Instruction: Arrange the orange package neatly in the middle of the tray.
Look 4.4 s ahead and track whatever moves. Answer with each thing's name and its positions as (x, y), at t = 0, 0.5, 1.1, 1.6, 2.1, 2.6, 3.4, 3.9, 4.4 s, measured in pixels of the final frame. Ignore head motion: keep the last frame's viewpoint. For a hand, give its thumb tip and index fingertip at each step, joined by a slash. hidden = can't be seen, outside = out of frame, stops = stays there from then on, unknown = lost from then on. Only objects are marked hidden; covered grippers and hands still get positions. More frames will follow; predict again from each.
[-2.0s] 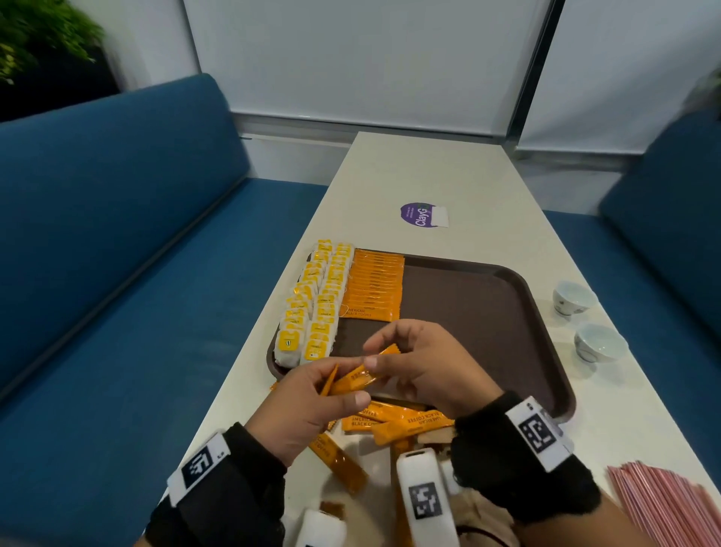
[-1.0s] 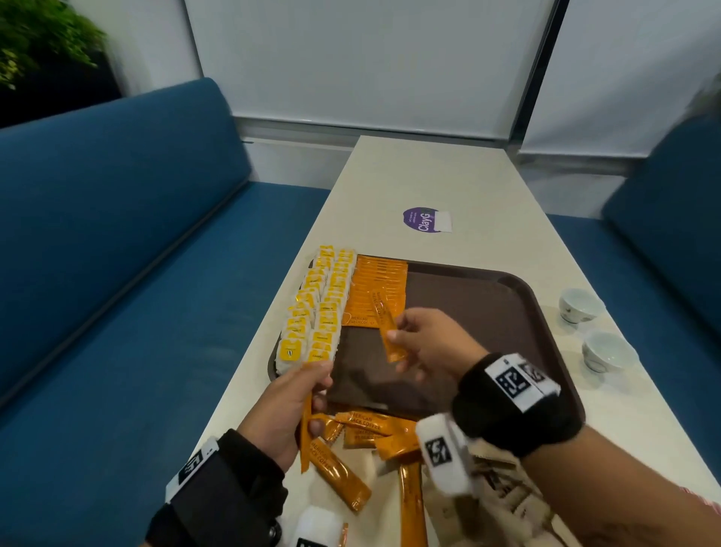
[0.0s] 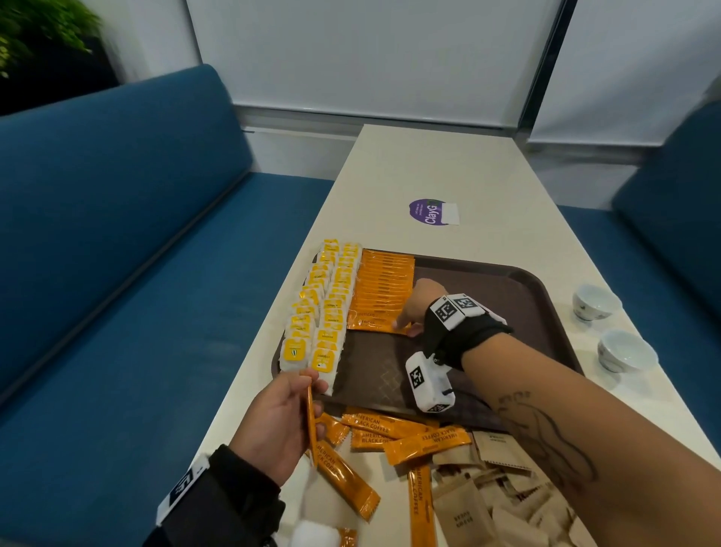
orange coffee sachet: (312, 424) (351, 389) (394, 339) (378, 329) stops
orange coffee sachet: (421, 505) (421, 505) (421, 505) (421, 505) (421, 505) (421, 505) outside (394, 422) hidden
orange coffee sachet: (347, 538) (347, 538) (347, 538) (347, 538) (347, 538) (347, 538) outside (355, 531) hidden
bunch of orange coffee sachets: (383, 436) (383, 436) (383, 436) (383, 436) (383, 436) (383, 436) (383, 436) (383, 436) (362, 450)
left hand: (308, 375)/(324, 373) (324, 365)/(325, 361) (317, 387)/(321, 378) (312, 385)/(318, 378) (318, 384)/(324, 379) (311, 386)/(314, 381) outside (332, 516)/(343, 501) (321, 469)/(338, 424)
right hand: (391, 326)/(405, 311) (366, 340)/(381, 343) (418, 339)/(418, 339) (396, 329)/(406, 325) (394, 331)/(406, 322) (409, 325)/(418, 309) (394, 514)/(387, 502) (398, 423)/(391, 394) (420, 445)/(422, 441)

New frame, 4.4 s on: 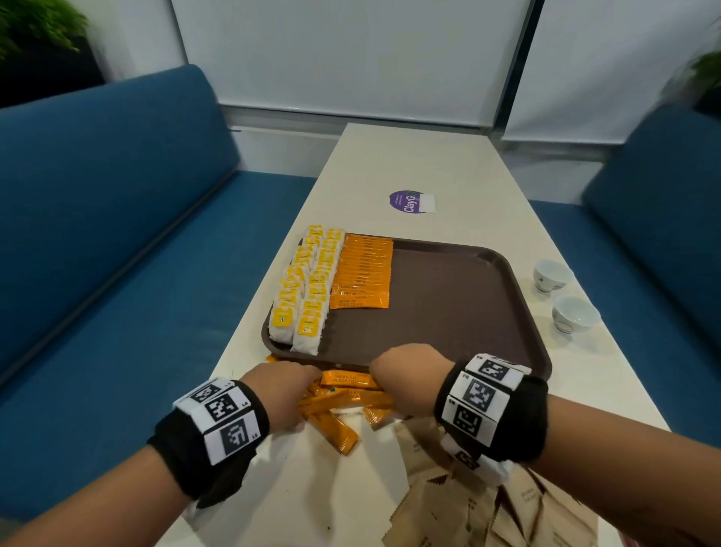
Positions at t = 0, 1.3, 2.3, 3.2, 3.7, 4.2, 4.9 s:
bunch of orange coffee sachets: (344, 397) (347, 417) (393, 317) (345, 347) (306, 344) (280, 355) (304, 361)
orange coffee sachet: hidden (355, 484) (355, 484) (355, 484) (355, 484) (358, 507) (382, 379)
left hand: (308, 416)/(323, 380) (328, 436)/(325, 404) (352, 331)/(363, 325) (370, 340)/(367, 356) (333, 339)/(326, 353) (304, 350)/(306, 369) (329, 356)/(331, 374)
right hand: (394, 391)/(396, 389) (374, 403)/(363, 387) (403, 301)/(402, 296) (342, 380)/(336, 328) (332, 390)/(352, 333) (342, 469)/(340, 439) (398, 344)/(382, 335)

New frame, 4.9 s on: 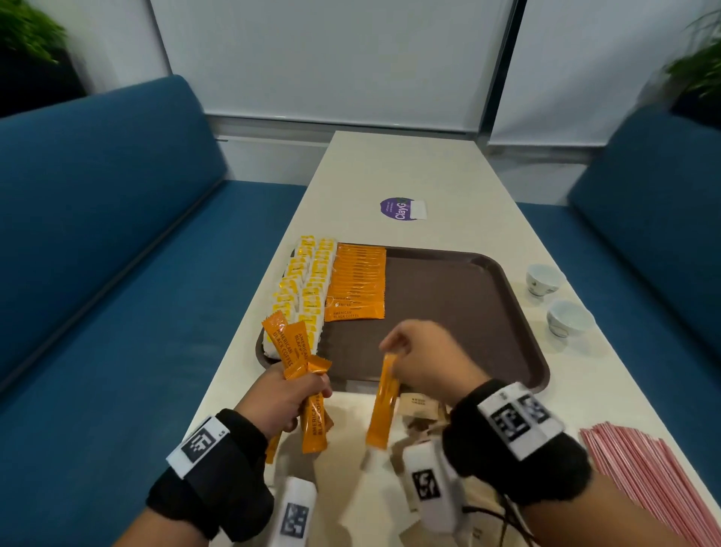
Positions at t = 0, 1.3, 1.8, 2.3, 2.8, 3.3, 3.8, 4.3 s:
bunch of orange coffee sachets: (301, 379) (317, 328) (313, 338) (308, 363) (309, 374) stops
orange coffee sachet: (384, 400) (357, 323) (352, 330) (365, 309) (358, 311) (354, 318) (352, 316) (349, 322)
left hand: (326, 373)/(329, 391) (341, 313)/(356, 317) (336, 324)/(354, 326) (335, 355)/(335, 365) (332, 362)/(332, 373) stops
right hand: (396, 357)/(380, 349) (356, 350)/(356, 335) (345, 346)/(342, 344) (374, 313)/(379, 311) (357, 310)/(378, 303) (362, 320)/(385, 284) (356, 323)/(369, 286) (355, 324)/(359, 317)

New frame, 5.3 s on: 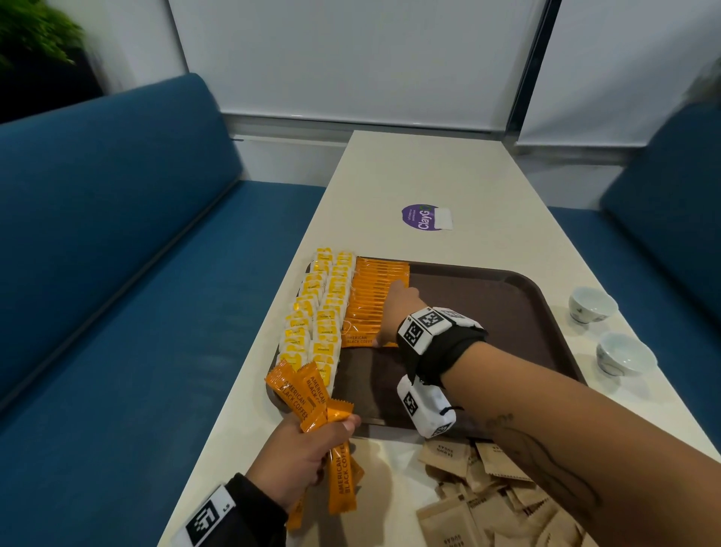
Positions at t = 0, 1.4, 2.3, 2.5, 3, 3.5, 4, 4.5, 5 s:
bunch of orange coffee sachets: (321, 424) (333, 406) (325, 402) (317, 411) (319, 429) (330, 435) (333, 439) (336, 467) (313, 440)
orange coffee sachet: hidden (377, 453) (392, 412) (399, 360) (376, 349) (376, 355) stops
orange coffee sachet: hidden hidden hidden hidden (325, 380) (335, 383) (342, 385) (340, 386) (383, 331)
left hand: (345, 407)/(352, 414) (366, 385)/(358, 408) (356, 392)/(357, 410) (350, 404)/(346, 423) (353, 415)/(343, 444) (363, 415)/(353, 448) (358, 407)/(364, 438) (352, 430)/(365, 443) (328, 395)/(334, 439)
right hand: (368, 341)/(397, 294) (376, 480)/(381, 459) (417, 402)/(414, 390) (423, 354)/(422, 351) (400, 344)/(396, 336) (391, 351)/(399, 343) (345, 364)/(360, 384) (327, 428)/(349, 396) (401, 340)/(403, 348)

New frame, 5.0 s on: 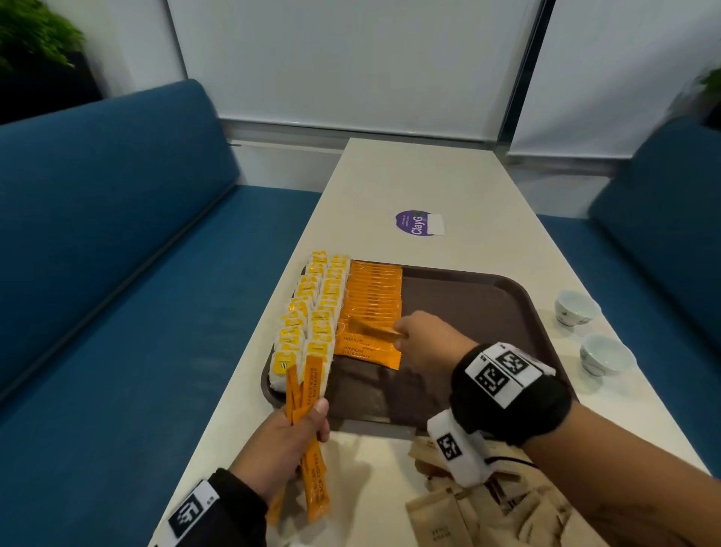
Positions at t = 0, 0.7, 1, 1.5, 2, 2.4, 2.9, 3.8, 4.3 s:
bunch of orange coffee sachets: (306, 434) (310, 438) (315, 441) (326, 438) (334, 450) (314, 425) (295, 425) (303, 426) (306, 414)
orange coffee sachet: (375, 330) (364, 354) (364, 354) (365, 356) (365, 356) (365, 356) (365, 356) hidden hidden
orange coffee sachet: hidden hidden hidden (338, 389) (385, 366) (366, 417) (384, 370) (366, 362) (359, 367)
orange coffee sachet: hidden hidden hidden hidden hidden hidden hidden (323, 460) (335, 437)
left hand: (321, 390)/(327, 434) (323, 393)/(330, 430) (330, 396)/(335, 435) (356, 395)/(349, 433) (367, 401)/(360, 428) (335, 382)/(338, 409) (305, 369)/(317, 401) (318, 385)/(321, 406) (320, 372)/(322, 398)
right hand: (393, 340)/(394, 347) (378, 359)/(395, 343) (376, 357)/(389, 342) (353, 342)/(368, 349) (386, 349)/(383, 356) (354, 411)/(353, 402) (396, 370)/(395, 367) (380, 361)/(394, 347) (339, 426)/(355, 396)

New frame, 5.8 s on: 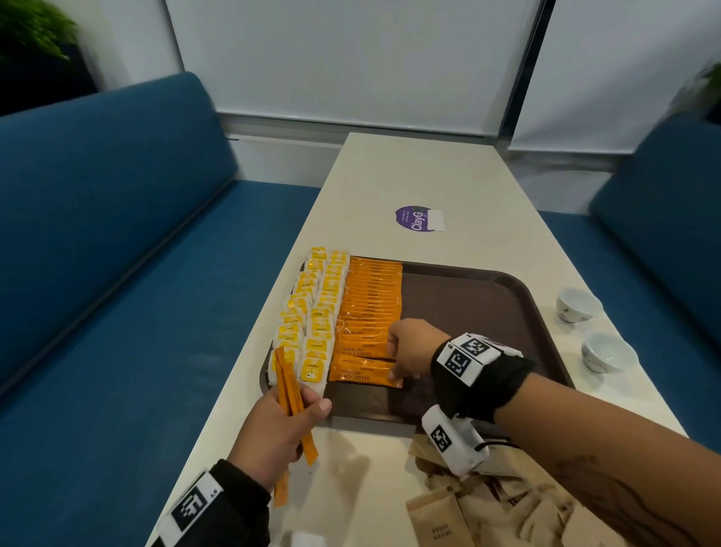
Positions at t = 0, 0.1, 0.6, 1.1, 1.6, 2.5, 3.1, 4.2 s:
orange coffee sachet: (366, 376) (366, 375) (362, 375) (359, 366) (352, 371) (367, 376) (367, 379) (355, 374)
right hand: (386, 374)/(391, 355) (384, 373)/(390, 350) (387, 370)/(402, 366) (391, 349)/(392, 347) (371, 363)/(365, 345) (380, 360)/(389, 334) (381, 364)/(398, 351) (367, 380)/(373, 363)

